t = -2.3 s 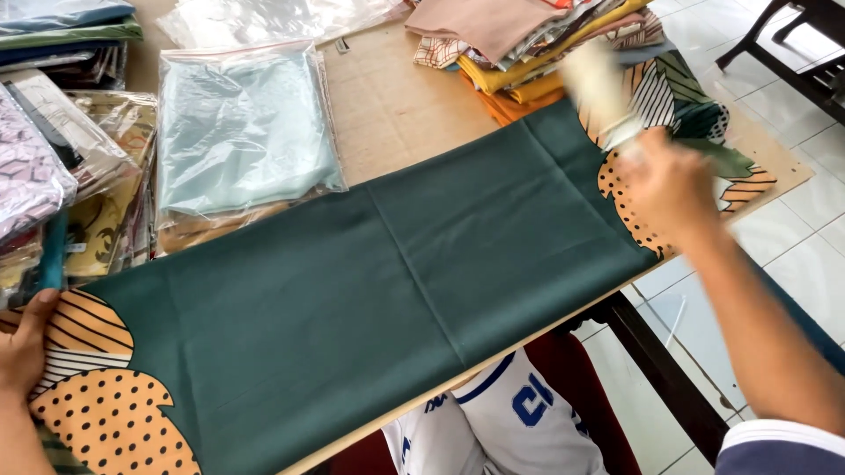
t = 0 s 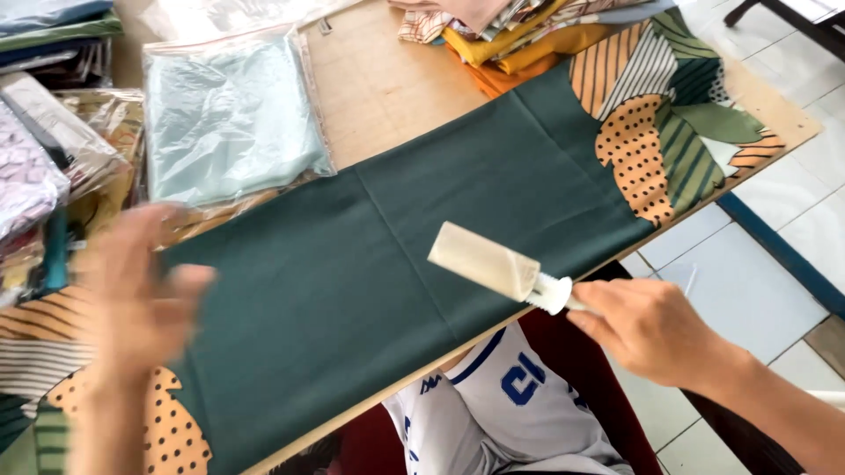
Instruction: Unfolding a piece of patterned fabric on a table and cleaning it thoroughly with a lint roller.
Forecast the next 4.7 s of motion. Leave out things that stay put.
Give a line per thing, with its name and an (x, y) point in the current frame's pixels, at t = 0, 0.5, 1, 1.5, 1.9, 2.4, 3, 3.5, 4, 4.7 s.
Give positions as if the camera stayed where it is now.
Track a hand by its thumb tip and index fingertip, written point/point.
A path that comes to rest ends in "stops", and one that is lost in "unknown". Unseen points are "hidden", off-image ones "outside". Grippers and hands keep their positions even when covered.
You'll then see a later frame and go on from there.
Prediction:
white lint roller: (507, 273) (569, 267) (744, 143) (768, 119) (758, 122) (794, 125) (755, 169) (500, 289) (495, 289) (404, 307)
left hand: (198, 272)/(164, 212) (379, 289)/(370, 226) (372, 284)/(358, 226) (372, 285)/(358, 226) (372, 284)/(358, 225) (371, 284)/(357, 226) (371, 287)/(356, 230) (370, 281)/(355, 226) (464, 319)/(436, 244) (455, 373)/(455, 399)
right hand: (575, 317)/(574, 299) (610, 309)/(612, 296) (783, 189)/(796, 182) (796, 157)/(807, 162) (781, 173)/(796, 173) (814, 171)/(829, 179) (778, 223)/(786, 225) (566, 344)/(554, 323) (551, 348)/(540, 322) (511, 375)/(481, 357)

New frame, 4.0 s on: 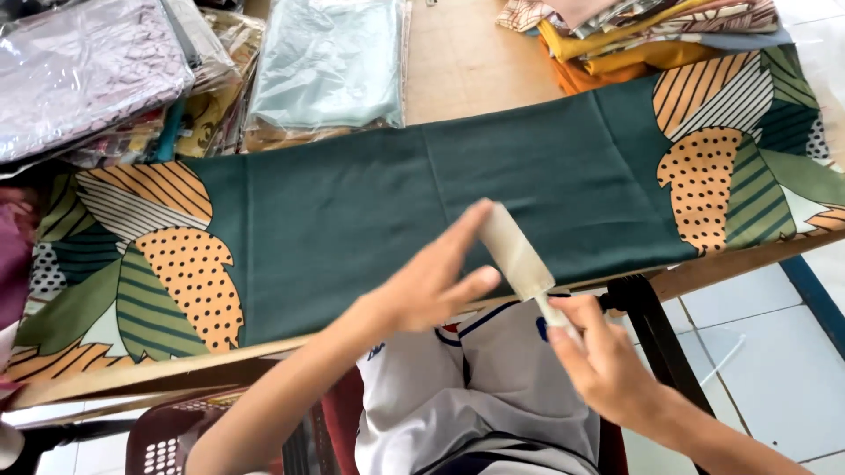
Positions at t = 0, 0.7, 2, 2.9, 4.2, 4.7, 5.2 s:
white lint roller: (523, 267) (435, 252) (170, 283) (157, 221) (56, 276) (286, 252) (219, 245)
left hand: (486, 268)/(480, 201) (464, 321)/(457, 346) (191, 348)/(173, 368) (182, 285)/(167, 304) (105, 319)/(88, 352) (284, 318)/(260, 344) (232, 317)/(215, 350)
right hand: (560, 333)/(556, 309) (515, 336)/(492, 314) (560, 253)/(560, 216) stops

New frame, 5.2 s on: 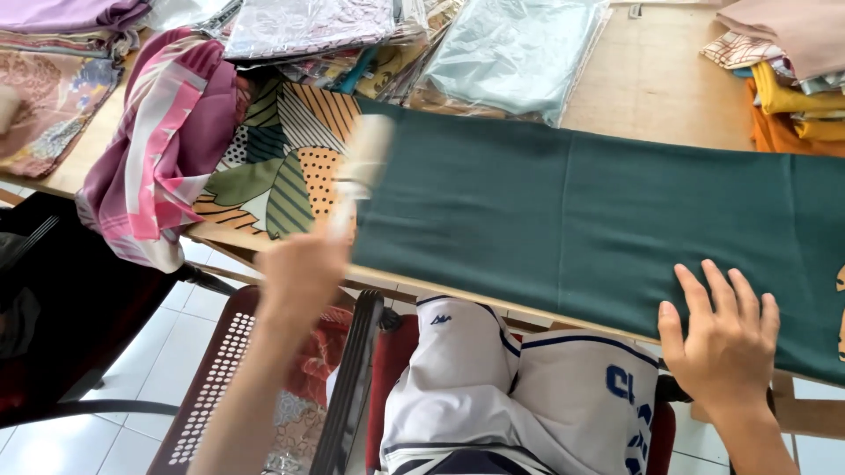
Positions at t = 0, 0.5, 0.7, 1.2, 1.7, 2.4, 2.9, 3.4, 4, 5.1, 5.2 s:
white lint roller: (359, 172) (299, 141) (252, 127) (264, 144) (554, 184) (246, 149) (301, 176) (349, 224) (308, 215) (254, 156) (221, 140)
left hand: (346, 233)/(323, 253) (294, 188)/(271, 204) (256, 174)/(233, 189) (269, 194)/(246, 211) (516, 246)/(489, 265) (261, 196)/(242, 220) (294, 243)/(276, 248) (318, 284)/(287, 302) (282, 278)/(256, 298) (236, 208)/(219, 217) (211, 196)/(196, 202)
right hand: (670, 306)/(682, 271) (672, 303)/(683, 269) (670, 303)/(682, 268) (669, 304)/(681, 269) (671, 309)/(683, 273) (671, 305)/(683, 271) (678, 304)/(690, 270) stops

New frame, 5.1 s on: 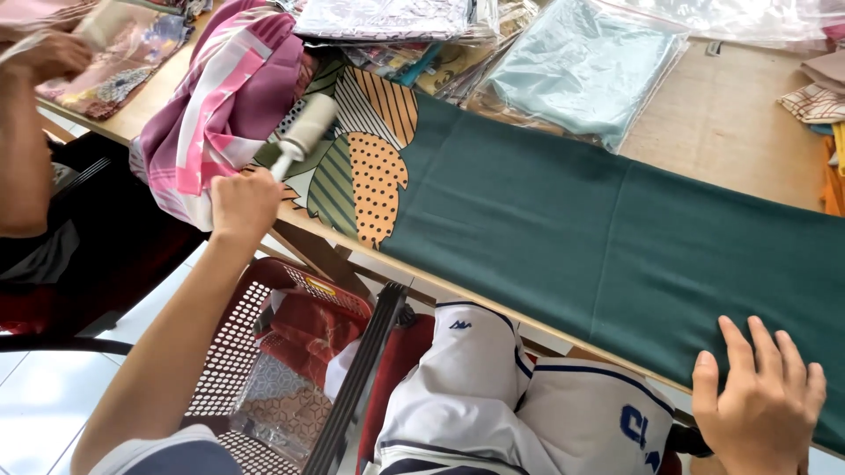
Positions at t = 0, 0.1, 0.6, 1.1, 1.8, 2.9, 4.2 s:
white lint roller: (301, 137) (273, 116) (286, 87) (302, 85) (281, 103) (264, 174) (259, 131)
left hand: (275, 185)/(257, 191) (253, 169)/(238, 172) (266, 147)/(257, 153) (296, 136)/(270, 149) (280, 155)/(255, 164) (250, 225)/(220, 233) (256, 178)/(225, 193)

